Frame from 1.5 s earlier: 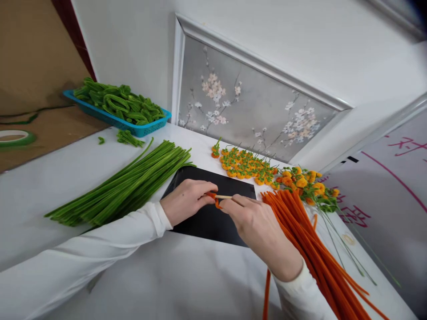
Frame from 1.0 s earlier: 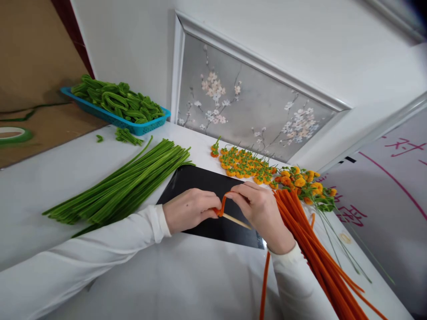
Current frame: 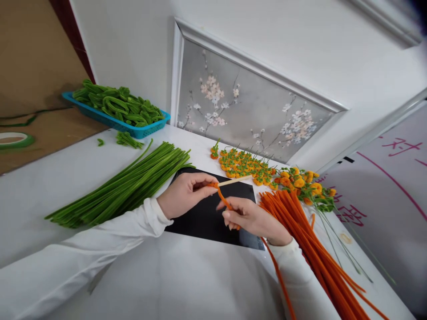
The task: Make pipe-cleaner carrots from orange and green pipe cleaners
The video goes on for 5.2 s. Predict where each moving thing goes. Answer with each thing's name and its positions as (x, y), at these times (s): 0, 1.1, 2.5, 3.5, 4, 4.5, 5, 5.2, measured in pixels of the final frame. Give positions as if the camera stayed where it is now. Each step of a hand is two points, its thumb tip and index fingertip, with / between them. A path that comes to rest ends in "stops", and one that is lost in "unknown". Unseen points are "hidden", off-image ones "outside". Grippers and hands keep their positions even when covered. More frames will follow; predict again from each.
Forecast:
orange pipe cleaner: (221, 196) (212, 195) (216, 198) (211, 198) (217, 193) (211, 198) stops
thin wooden stick: (232, 181) (221, 182) (233, 197) (230, 188) (231, 181) stops
left hand: (217, 190)/(220, 186) (205, 182)/(210, 183) (213, 196)/(224, 196) (216, 194)/(215, 203) (214, 191)/(218, 191) (211, 191)/(213, 195) (213, 189)/(211, 196) (214, 189)/(209, 197)
right hand: (223, 212)/(220, 212) (221, 213)/(219, 215) (224, 210)/(219, 204) (214, 209)/(212, 202) (220, 202)/(215, 209) (217, 206)/(211, 210) (216, 208)/(210, 214) (215, 211)/(209, 216)

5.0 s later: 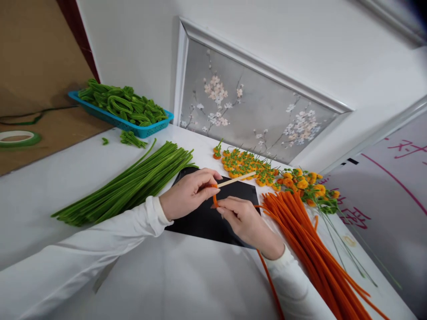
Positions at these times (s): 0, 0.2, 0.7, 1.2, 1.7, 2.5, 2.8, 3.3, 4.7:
orange pipe cleaner: (215, 198) (213, 200) (216, 200) (224, 198) (228, 203) (218, 200) (224, 202) (229, 208) (219, 204)
thin wooden stick: (234, 180) (233, 183) (227, 191) (233, 205) (247, 214) (235, 193) (227, 199) (246, 220) (231, 192)
left hand: (217, 188)/(215, 196) (218, 189)/(212, 197) (215, 190)/(218, 193) (216, 201)/(220, 204) (223, 205)/(227, 209) (214, 190)/(220, 193) (217, 198)/(222, 202) (222, 208)/(229, 212) (213, 196)/(221, 195)
right hand: (220, 208)/(214, 214) (219, 211)/(213, 216) (227, 206)/(218, 205) (237, 192)/(228, 193) (231, 199)/(230, 208) (226, 211)/(224, 213) (232, 201)/(229, 203) (236, 198)/(239, 210) (236, 186)/(229, 191)

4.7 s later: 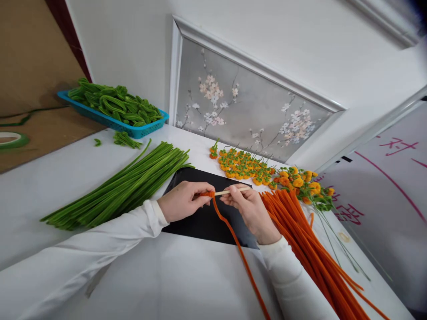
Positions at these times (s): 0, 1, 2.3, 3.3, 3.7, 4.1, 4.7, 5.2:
orange pipe cleaner: (216, 204) (210, 196) (218, 205) (214, 195) (223, 200) (225, 206) (218, 196) (216, 207)
thin wooden stick: (228, 192) (215, 193) (240, 214) (223, 188) (232, 212) (239, 218) (236, 196) (232, 193)
left hand: (209, 196)/(217, 195) (205, 192)/(213, 193) (218, 205)/(227, 203) (208, 187)/(213, 188) (213, 201)/(219, 205) (217, 205)/(223, 210) (214, 193)/(224, 192) (212, 202)/(218, 204)
right hand: (232, 186)/(225, 191) (219, 201)/(216, 200) (223, 202)/(227, 218) (228, 198)/(220, 200) (235, 189)/(233, 195) (232, 191)/(239, 205) (222, 209)/(217, 206) (223, 194)/(219, 197)

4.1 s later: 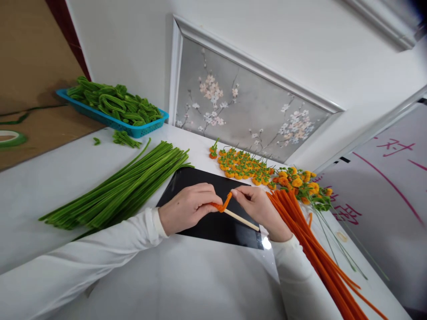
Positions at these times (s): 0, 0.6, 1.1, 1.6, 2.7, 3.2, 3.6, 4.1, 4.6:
orange pipe cleaner: (225, 205) (218, 195) (215, 206) (214, 193) (221, 208) (219, 204) (218, 196) (217, 199) (217, 200)
thin wooden stick: (239, 218) (235, 196) (232, 193) (225, 178) (235, 219) (237, 208) (232, 190) (230, 193) (223, 199)
left hand: (216, 205)/(223, 209) (214, 193)/(223, 192) (212, 201)/(218, 203) (209, 189)/(214, 191) (215, 207)/(220, 213) (215, 203)/(225, 204) (218, 201)/(227, 199) (213, 199)/(218, 203) (216, 202)/(214, 206)
right hand: (232, 191)/(238, 205) (221, 209)/(217, 205) (223, 193)/(219, 197) (217, 207)/(222, 219) (225, 198)/(231, 210) (223, 209)/(226, 225) (221, 209)/(221, 219) (226, 203)/(220, 206) (228, 198)/(225, 198)

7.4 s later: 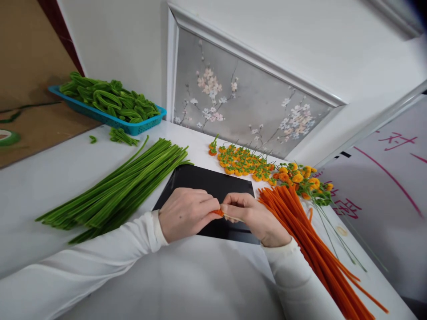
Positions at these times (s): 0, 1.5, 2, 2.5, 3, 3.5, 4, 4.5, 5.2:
orange pipe cleaner: (218, 212) (218, 191) (216, 194) (215, 190) (216, 191) (216, 192) (216, 189) (214, 194) (222, 210)
thin wooden stick: (229, 216) (227, 177) (224, 190) (230, 183) (229, 183) (230, 184) (227, 179) (222, 191) (237, 217)
left hand: (220, 210)/(212, 215) (213, 187)/(217, 187) (215, 197)/(218, 197) (213, 195)/(214, 206) (216, 196)/(212, 209) (216, 197)/(211, 210) (213, 188)/(214, 187) (211, 194)/(215, 197) (217, 209)/(221, 214)
right hand: (220, 206)/(226, 216) (233, 200)/(227, 199) (236, 199)/(229, 192) (217, 194)/(212, 196) (220, 194)/(211, 197) (222, 195)/(216, 199) (222, 203)/(220, 207) (230, 198)/(221, 197) (227, 199)/(227, 206)

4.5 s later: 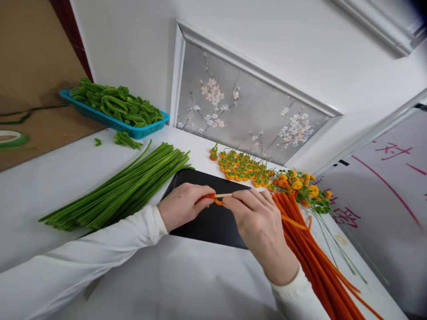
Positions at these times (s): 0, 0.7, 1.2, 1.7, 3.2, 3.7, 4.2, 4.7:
orange pipe cleaner: (215, 199) (222, 215) (219, 205) (220, 199) (225, 215) (219, 205) (217, 197) (217, 200)
thin wooden stick: (223, 196) (237, 222) (239, 207) (236, 197) (239, 224) (237, 205) (234, 192) (232, 194)
left hand: (212, 198)/(216, 202) (218, 214)/(222, 219) (220, 208)/(227, 195) (218, 197)/(224, 199) (216, 216)/(223, 211) (217, 206)/(228, 202) (218, 202)/(223, 201) (222, 205)/(223, 206)
right hand: (231, 203)/(223, 202) (228, 204)/(228, 211) (225, 209)/(233, 222) (223, 217)/(225, 227) (232, 197)/(231, 206) (229, 209)/(229, 219) (220, 202)/(225, 197) (219, 200)/(222, 199)

